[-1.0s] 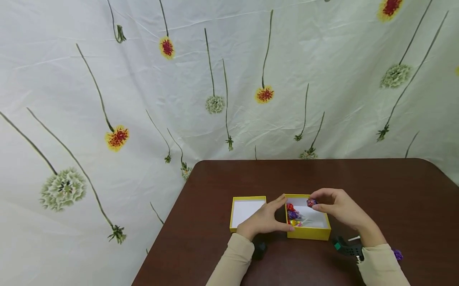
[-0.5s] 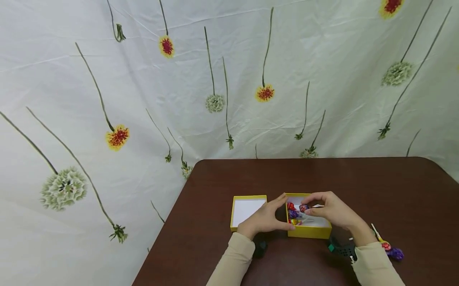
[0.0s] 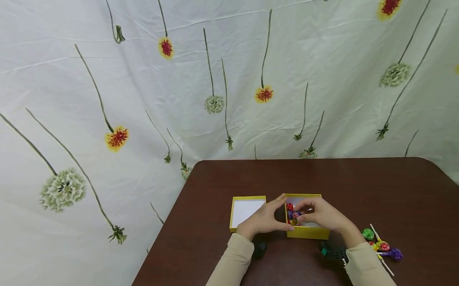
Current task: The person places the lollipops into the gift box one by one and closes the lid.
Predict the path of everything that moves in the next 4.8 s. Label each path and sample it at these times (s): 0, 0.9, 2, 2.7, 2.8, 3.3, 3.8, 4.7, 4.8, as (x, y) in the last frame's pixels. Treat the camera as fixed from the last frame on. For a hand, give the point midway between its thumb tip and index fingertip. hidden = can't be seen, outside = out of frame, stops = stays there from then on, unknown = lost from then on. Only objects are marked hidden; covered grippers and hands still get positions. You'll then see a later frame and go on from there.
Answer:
right hand: (285, 214) (283, 219) (285, 220) (289, 212) (293, 209) (320, 202) (344, 217) (356, 228) (357, 228)

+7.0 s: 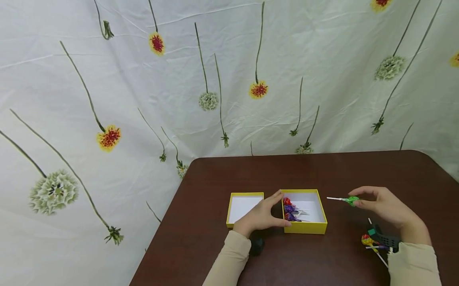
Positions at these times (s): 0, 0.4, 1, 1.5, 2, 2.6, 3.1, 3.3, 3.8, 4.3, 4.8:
green and pink lollipop: (351, 200) (348, 197) (344, 194) (339, 188) (331, 186) (317, 185) (307, 188) (303, 189) (296, 193) (291, 197) (289, 199)
right hand: (339, 199) (336, 193) (334, 190) (329, 184) (320, 182) (306, 182) (296, 187) (293, 188) (286, 192) (282, 196) (280, 199)

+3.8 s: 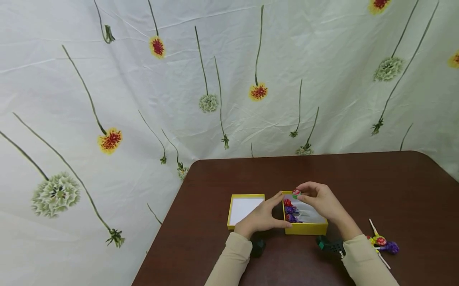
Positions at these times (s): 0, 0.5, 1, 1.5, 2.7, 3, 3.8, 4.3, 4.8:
green and pink lollipop: (297, 194) (292, 198) (290, 201) (289, 202) stops
right hand: (287, 193) (283, 197) (281, 200) (280, 202) (280, 202) (285, 196) (326, 188) (354, 207) (366, 230)

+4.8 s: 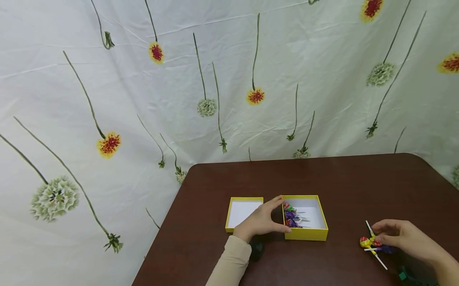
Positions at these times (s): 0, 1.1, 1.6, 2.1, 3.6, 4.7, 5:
yellow and red lollipop: (376, 241) (374, 239) (374, 236) (372, 230) (366, 212) (343, 198) (338, 197)
right hand: (362, 231) (363, 239) (360, 233) (361, 230) (351, 210) (331, 196) (326, 196)

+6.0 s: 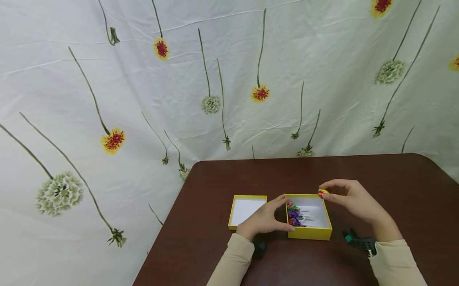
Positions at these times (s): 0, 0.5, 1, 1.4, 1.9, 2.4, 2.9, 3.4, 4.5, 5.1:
yellow and red lollipop: (323, 193) (313, 198) (306, 206) (304, 215) (301, 221) (301, 223) (300, 225) (300, 225) hidden hidden
right hand: (310, 192) (301, 196) (294, 204) (292, 215) (291, 220) (292, 218) (320, 204) (345, 216) (356, 244) (356, 241)

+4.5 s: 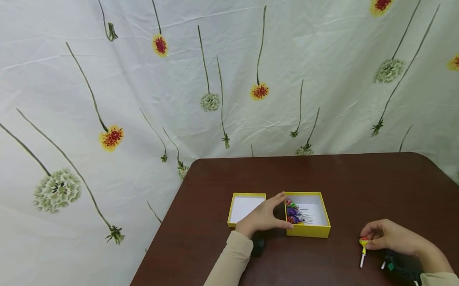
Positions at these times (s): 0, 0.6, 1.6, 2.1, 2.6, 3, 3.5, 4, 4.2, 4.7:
yellow and red lollipop: (364, 242) (364, 240) (361, 226) (357, 216) (347, 205) (340, 202) (332, 198) (324, 198) (323, 198) (316, 200)
right hand: (354, 241) (354, 239) (348, 224) (343, 213) (332, 203) (326, 202) (318, 197) (309, 196) (307, 195) (303, 198)

